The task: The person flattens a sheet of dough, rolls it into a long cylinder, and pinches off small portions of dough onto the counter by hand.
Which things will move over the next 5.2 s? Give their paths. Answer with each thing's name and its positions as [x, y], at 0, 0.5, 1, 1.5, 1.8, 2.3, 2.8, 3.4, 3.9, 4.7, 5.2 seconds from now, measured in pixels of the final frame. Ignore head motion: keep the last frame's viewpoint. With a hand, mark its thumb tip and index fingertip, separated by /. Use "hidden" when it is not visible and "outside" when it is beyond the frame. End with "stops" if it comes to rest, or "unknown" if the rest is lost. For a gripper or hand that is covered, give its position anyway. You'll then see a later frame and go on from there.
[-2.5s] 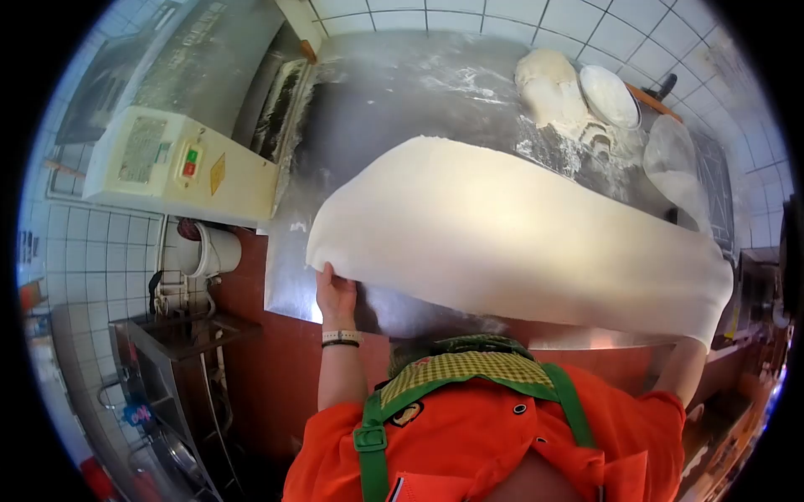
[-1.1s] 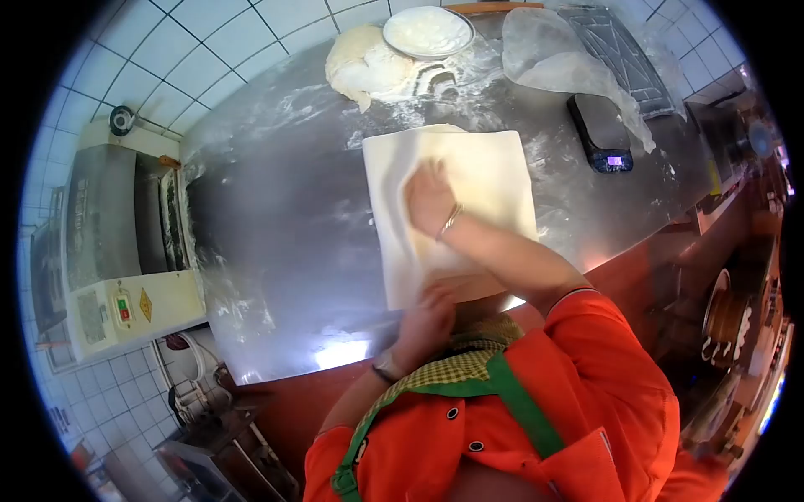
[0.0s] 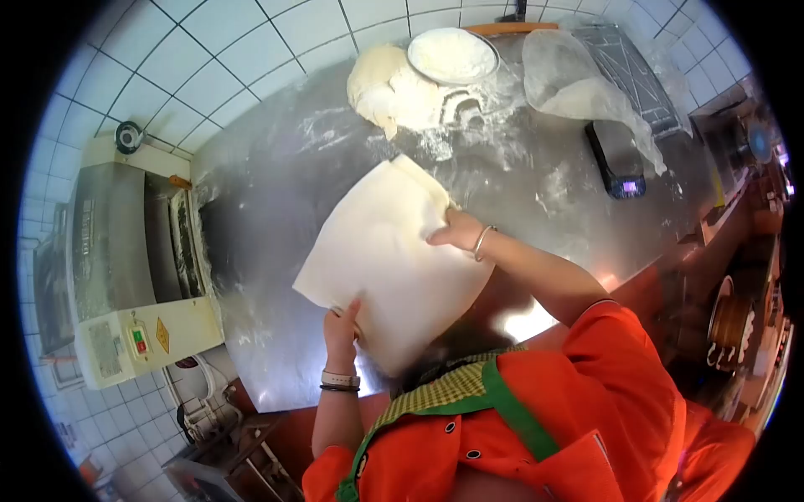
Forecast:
large pale dough sheet: [396, 261] [498, 184] [341, 296] [154, 382] hidden [63, 296] [56, 264] [156, 236] [192, 232] [238, 209] [341, 263]
left hand: [356, 302]/[355, 307] [443, 198]/[439, 183] [292, 318]/[304, 310] [118, 397]/[110, 362] unknown
right hand: [435, 230]/[443, 210] [553, 189]/[557, 179] [394, 296]/[410, 273] [157, 352]/[153, 307] unknown

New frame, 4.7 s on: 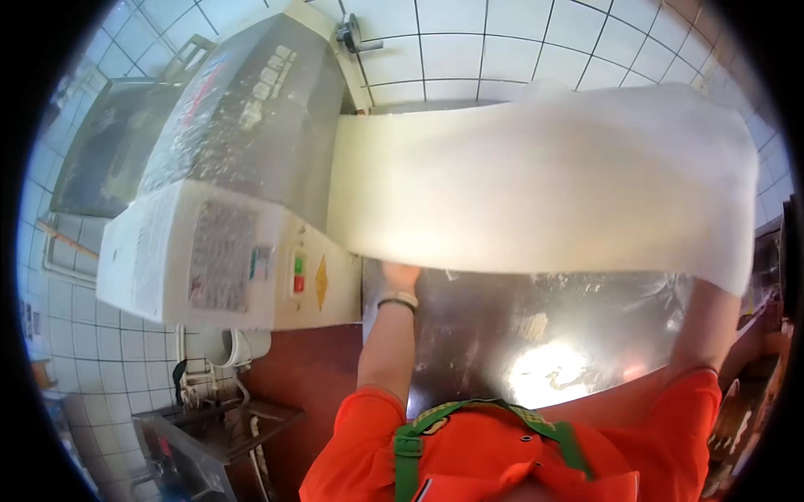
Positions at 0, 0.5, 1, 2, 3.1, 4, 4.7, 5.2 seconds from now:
large pale dough sheet: [528, 188] [578, 278] [603, 310] [655, 296] [664, 293] [671, 311] [665, 314] [660, 316]
left hand: [389, 227]/[404, 211] [433, 275]/[443, 262] [402, 361]/[398, 347] [644, 316]/[651, 296] [693, 313]/[697, 291] [689, 351]/[691, 342] [677, 370]/[683, 354] [677, 360]/[683, 340]
right hand: [681, 184]/[668, 172] [732, 253]/[724, 243] [693, 223]/[681, 215] [706, 285]/[697, 277] [696, 324]/[691, 322] [691, 353]/[692, 348] [680, 357]/[688, 337] [676, 356]/[681, 336]

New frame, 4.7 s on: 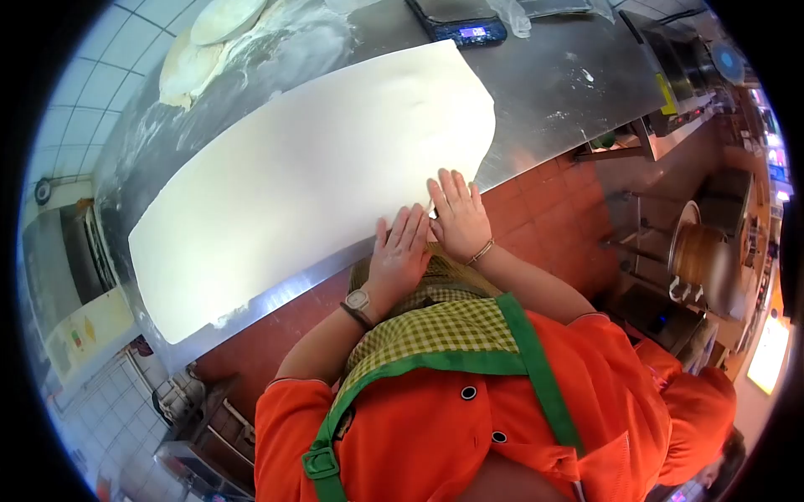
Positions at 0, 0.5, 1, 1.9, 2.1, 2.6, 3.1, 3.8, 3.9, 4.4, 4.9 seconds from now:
large pale dough sheet: [314, 182] [308, 187] [274, 196] [219, 226] [210, 235] [205, 240] [188, 255] [173, 263] [176, 258] [166, 265] [155, 261]
left hand: [428, 248]/[427, 219] [418, 232]/[405, 196] [379, 237]/[356, 206] [278, 253]/[254, 234] [252, 255]/[231, 237] [240, 269]/[214, 257] [205, 274]/[182, 260] [188, 305]/[172, 289] [192, 313]/[177, 296] [171, 307]/[155, 292] [154, 291]/[145, 273]
right hand: [434, 221]/[433, 183] [422, 222]/[409, 188] [376, 244]/[359, 208] [288, 276]/[267, 244] [265, 278]/[245, 243] [251, 308]/[230, 277] [214, 308]/[197, 274] [192, 316]/[178, 287] [201, 330]/[185, 304] [176, 320]/[161, 293] [165, 308]/[156, 284]

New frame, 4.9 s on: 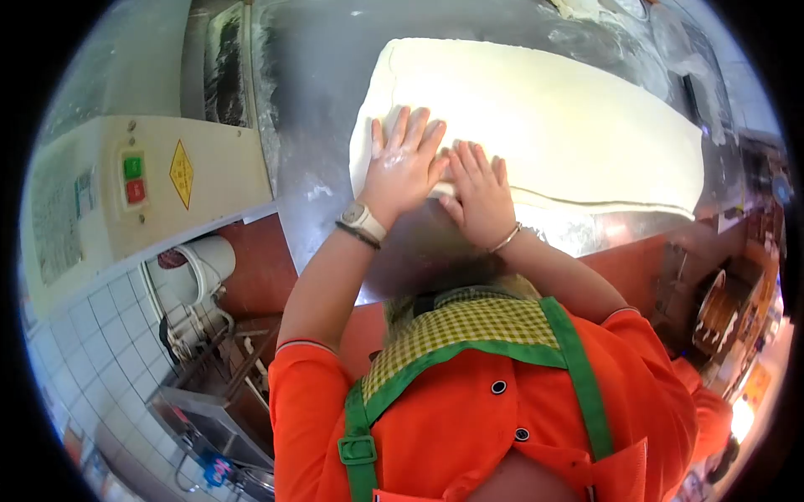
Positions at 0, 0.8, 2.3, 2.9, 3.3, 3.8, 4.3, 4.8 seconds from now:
large pale dough sheet: [534, 128] [543, 131] [632, 148] [645, 157] [656, 156] [664, 149] [637, 137] [583, 127]
left hand: [442, 161]/[441, 125] [420, 212]/[419, 167] [593, 202]/[598, 162] [652, 223]/[662, 195] [670, 224]/[676, 197] [671, 191]/[673, 163] [654, 182]/[653, 153] [563, 184]/[557, 146]
right hand: [443, 197]/[453, 152] [441, 224]/[452, 180] [607, 192]/[617, 159] [659, 211]/[668, 189] [672, 218]/[680, 197] [679, 195]/[684, 173] [680, 175]/[683, 154] [588, 181]/[588, 147]

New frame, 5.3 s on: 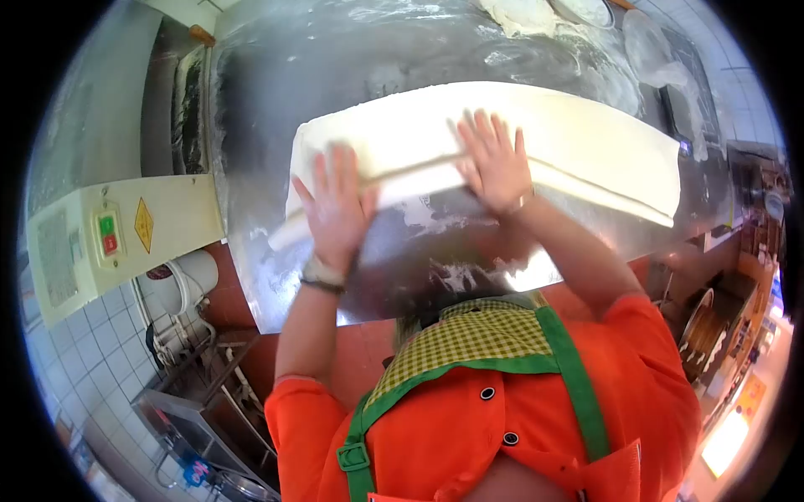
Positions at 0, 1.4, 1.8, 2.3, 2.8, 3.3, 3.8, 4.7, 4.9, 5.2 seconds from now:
large pale dough sheet: [490, 144] [583, 156] [611, 144] [616, 119] [623, 127] [570, 185] [474, 138] [504, 298] [503, 315] [502, 311]
left hand: [369, 186]/[348, 151] [582, 217]/[598, 179] [602, 190]/[606, 154] [610, 146]/[614, 121] [607, 154]/[610, 125] [583, 216]/[592, 189] [352, 145]/[337, 105] [358, 320]/[364, 293] [363, 322]/[366, 300] [359, 315]/[364, 295]
right hand: [462, 166]/[464, 123] [634, 221]/[651, 200] [650, 186]/[657, 162] [654, 150]/[658, 124] [668, 162]/[668, 139] [631, 230]/[631, 197] [518, 141]/[525, 106] [521, 298]/[509, 282] [487, 287]/[476, 295] [444, 125]/[431, 106]

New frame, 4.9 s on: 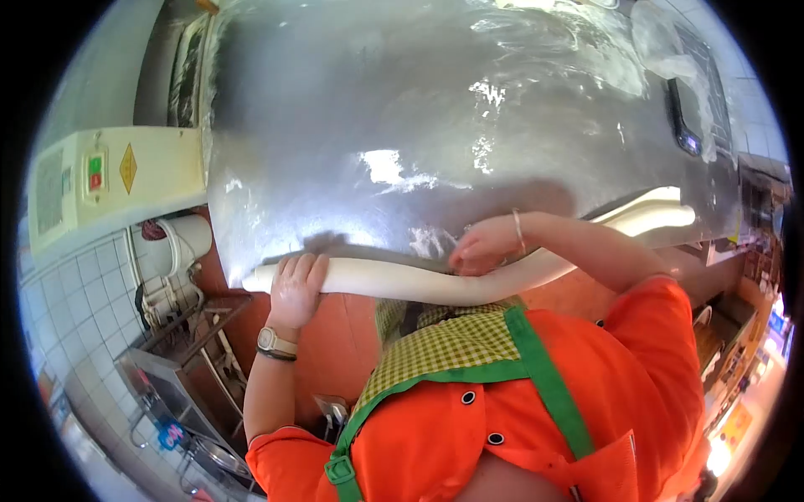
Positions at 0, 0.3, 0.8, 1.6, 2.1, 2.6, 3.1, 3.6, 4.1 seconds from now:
large pale dough sheet: [471, 290] [470, 285] [523, 278] [556, 192] [558, 193] [562, 194] [633, 181] [615, 187] [620, 158]
left hand: [321, 280]/[324, 256] [318, 272]/[323, 250] [321, 261]/[323, 242] [308, 227]/[308, 173] [490, 197]/[489, 170] [502, 221]/[506, 183] [589, 206]/[598, 180] [625, 204]/[638, 171] [622, 179]/[628, 135]
right hand: [455, 256]/[444, 265] [414, 79]/[405, 63] [624, 231]/[649, 227] [635, 235]/[657, 216] [665, 195]/[666, 178] [664, 202]/[664, 181] [712, 185]/[713, 177] [668, 210]/[673, 183] [659, 166]/[663, 133]

